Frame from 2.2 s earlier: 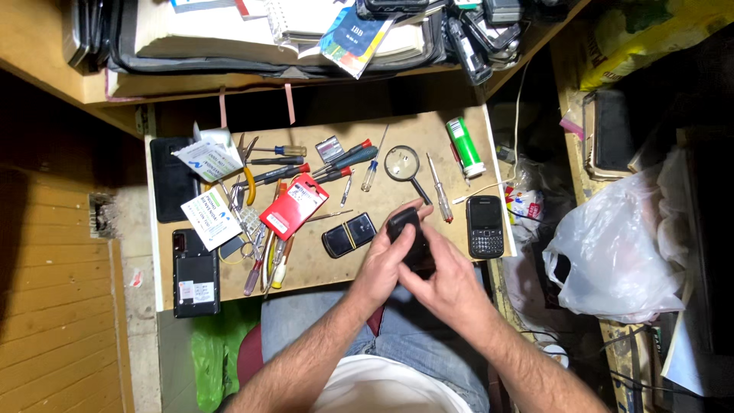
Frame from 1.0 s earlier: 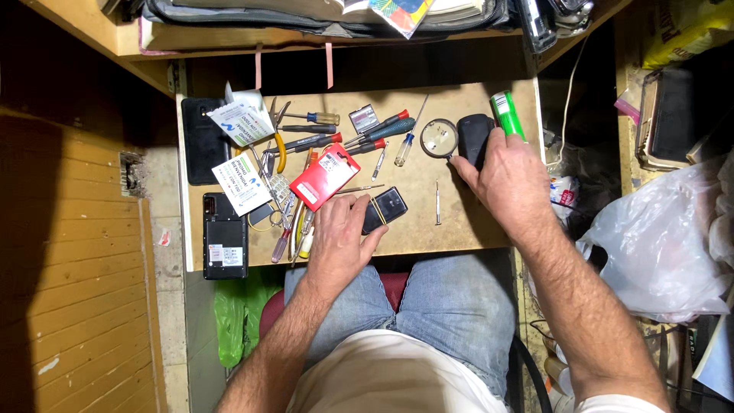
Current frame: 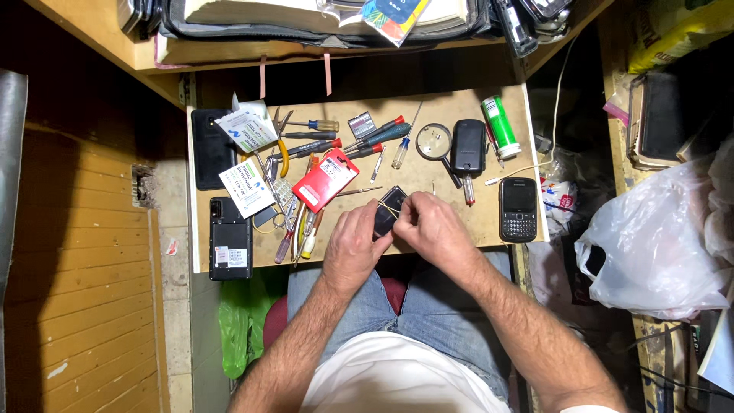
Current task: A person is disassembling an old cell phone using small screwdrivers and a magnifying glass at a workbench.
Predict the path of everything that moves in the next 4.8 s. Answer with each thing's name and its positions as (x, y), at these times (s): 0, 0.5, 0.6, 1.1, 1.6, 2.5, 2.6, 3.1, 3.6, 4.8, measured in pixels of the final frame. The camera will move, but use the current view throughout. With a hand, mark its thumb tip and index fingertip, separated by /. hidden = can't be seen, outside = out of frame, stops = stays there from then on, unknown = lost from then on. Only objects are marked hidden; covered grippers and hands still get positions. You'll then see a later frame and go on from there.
old phone with green circuit board: (388, 211) (382, 220) (378, 221) (366, 206) (379, 207) (378, 209) (379, 209) (378, 205) (360, 208) (376, 198)
yellow rubber band: (390, 209) (401, 210) (424, 201) hidden hidden hidden hidden (416, 187) stops
phone screen panel with silver back: (392, 204) (390, 215) (386, 216) (368, 196) (381, 199) (377, 207) (378, 211) (395, 214) (410, 202) hidden
left hand: (391, 230)/(376, 200) (389, 236)/(374, 206) (383, 240)/(370, 211) (355, 209)/(373, 212) (364, 200)/(390, 202) (362, 198)/(392, 208) (362, 198)/(393, 208) (362, 198)/(390, 207) (344, 199)/(374, 209) (374, 213)/(385, 193)
right hand: (404, 213)/(407, 216) (426, 191)/(425, 192) (431, 178)/(430, 180) (403, 208)/(406, 199) (391, 193)/(389, 174) (391, 199)/(390, 191) (393, 203)/(392, 195) (412, 213)/(413, 208) (431, 218)/(430, 213) (370, 204)/(388, 185)

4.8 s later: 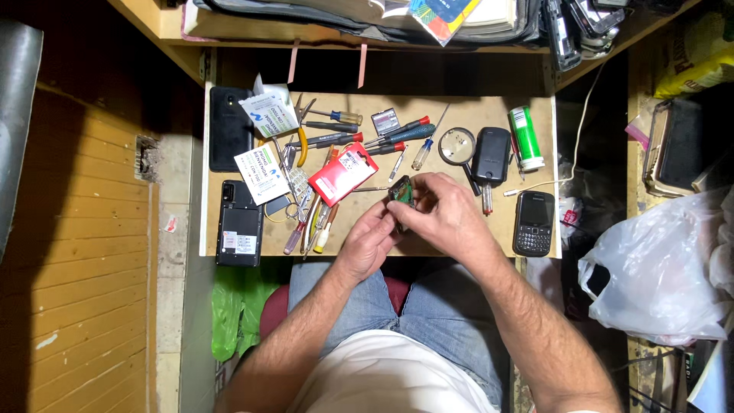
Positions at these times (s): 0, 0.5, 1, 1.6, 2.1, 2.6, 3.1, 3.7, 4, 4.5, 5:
old phone with green circuit board: (399, 200) (398, 201) (403, 202) (404, 202) (400, 200) (398, 201) (384, 206) (374, 218) (379, 221) (380, 220) (393, 220)
left hand: (393, 213)/(405, 194) (389, 209)/(405, 200) (393, 205)/(405, 190) (391, 204)/(405, 189) (385, 204)/(398, 188) (382, 201)/(397, 185) (367, 198)/(383, 192) (357, 207)/(372, 200) (366, 208)/(378, 197) (387, 237)/(378, 202) (396, 235)/(392, 200)
right hand: (392, 205)/(412, 187) (391, 204)/(412, 190) (401, 228)/(415, 189) (401, 226)/(414, 193) (398, 230)/(417, 187) (405, 226)/(419, 191) (422, 225)/(424, 202) (416, 234)/(429, 208) (419, 234)/(434, 206) (464, 190)/(468, 177) (459, 154)/(457, 148)

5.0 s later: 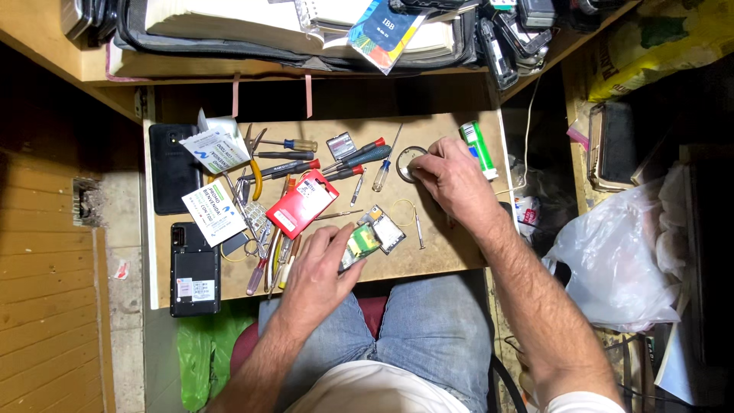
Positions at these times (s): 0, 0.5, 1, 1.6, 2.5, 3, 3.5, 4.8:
old phone with green circuit board: (357, 247) (378, 218) stops
left hand: (362, 262)/(353, 226) (381, 237)/(365, 188) stops
right hand: (415, 173)/(413, 168) (410, 176)/(415, 169) (394, 216)/(395, 213) (393, 217)/(389, 213) (404, 205)/(394, 202) (392, 218)/(391, 212) (390, 218)/(390, 212) (399, 211)/(391, 202)

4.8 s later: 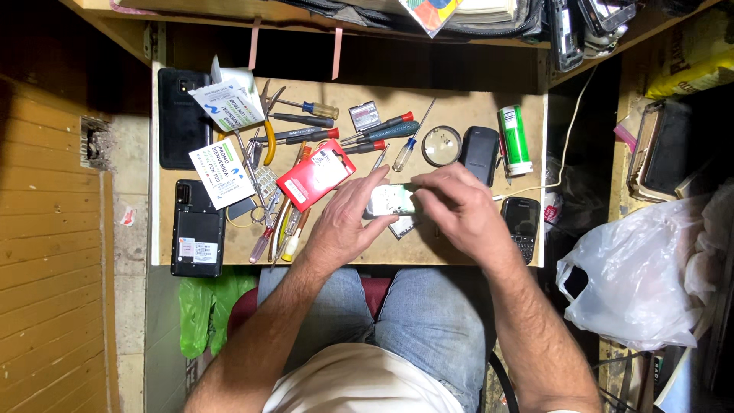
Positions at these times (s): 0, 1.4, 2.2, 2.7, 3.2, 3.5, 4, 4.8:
thin silver precision screwdriver: hidden (488, 164) (475, 147) stops
right hand: (421, 196)/(413, 186) (485, 182)/(486, 164) (480, 145)/(475, 141) (480, 143)/(474, 141) (479, 142)/(472, 140) (478, 142)/(471, 141) (483, 140)/(476, 138) (477, 145)/(472, 139)

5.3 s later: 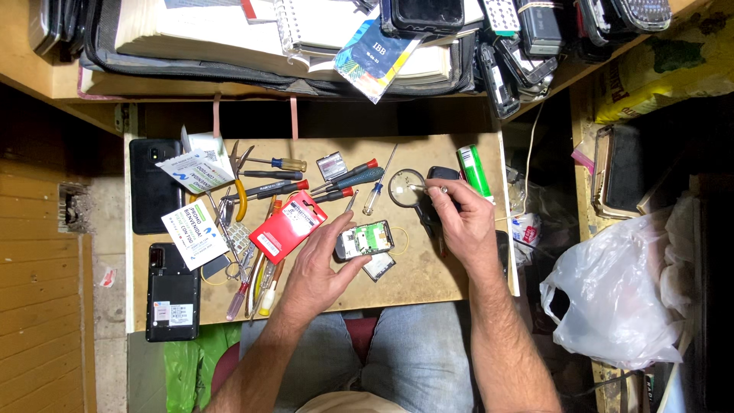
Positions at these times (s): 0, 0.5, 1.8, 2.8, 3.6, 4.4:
thin silver precision screwdriver: (431, 188) (431, 190) (405, 236) (401, 233) (391, 251) (421, 179)
right hand: (433, 186)/(428, 185) (434, 189)/(427, 187) (407, 237)/(399, 232) (403, 233)/(396, 226) (404, 262)/(391, 253) (424, 180)/(418, 173)

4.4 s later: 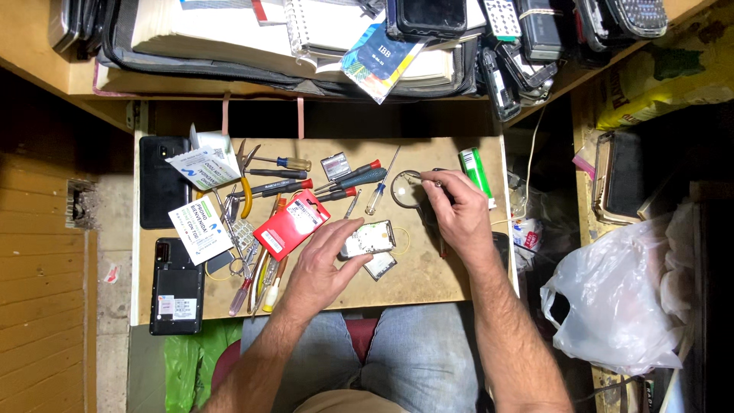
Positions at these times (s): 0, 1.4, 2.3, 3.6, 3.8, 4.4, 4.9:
thin silver precision screwdriver: (424, 180) (406, 226) (436, 194) (424, 177) (429, 178) (405, 232) (400, 234)
right hand: (428, 181)/(421, 174) (412, 223)/(408, 218) (441, 194)/(436, 188) (425, 177)/(420, 174) (432, 177)/(426, 173) (408, 232)/(403, 227) (399, 235)/(394, 230)

